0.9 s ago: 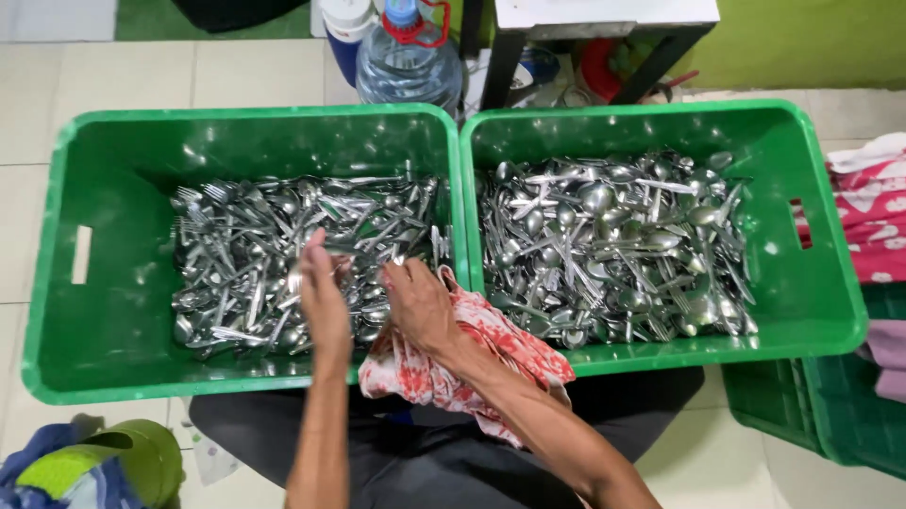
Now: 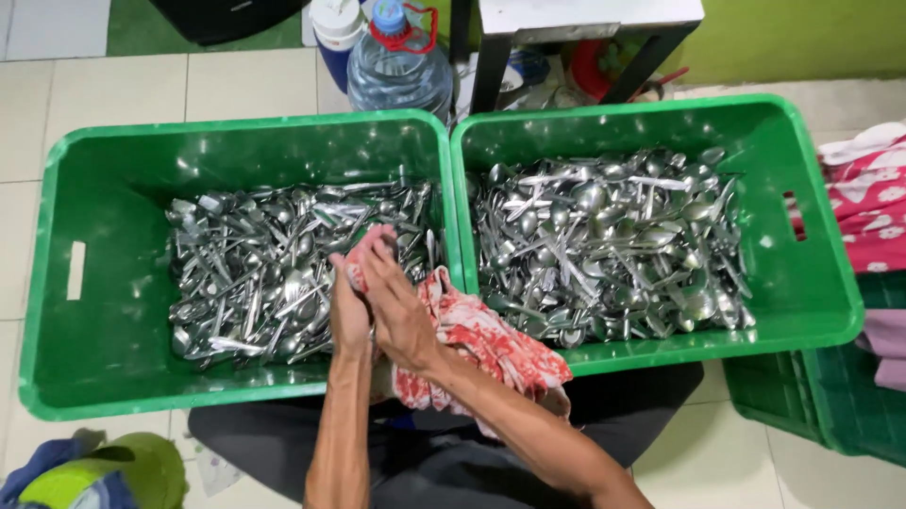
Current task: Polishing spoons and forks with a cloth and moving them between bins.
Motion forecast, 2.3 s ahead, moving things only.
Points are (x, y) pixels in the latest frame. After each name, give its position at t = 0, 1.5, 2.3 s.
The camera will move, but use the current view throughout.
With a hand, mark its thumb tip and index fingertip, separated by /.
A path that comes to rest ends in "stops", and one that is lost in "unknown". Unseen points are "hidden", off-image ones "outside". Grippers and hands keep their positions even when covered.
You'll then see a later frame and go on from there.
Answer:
left hand: (330, 240)/(366, 228) (370, 298)/(393, 257) (339, 276)/(353, 242)

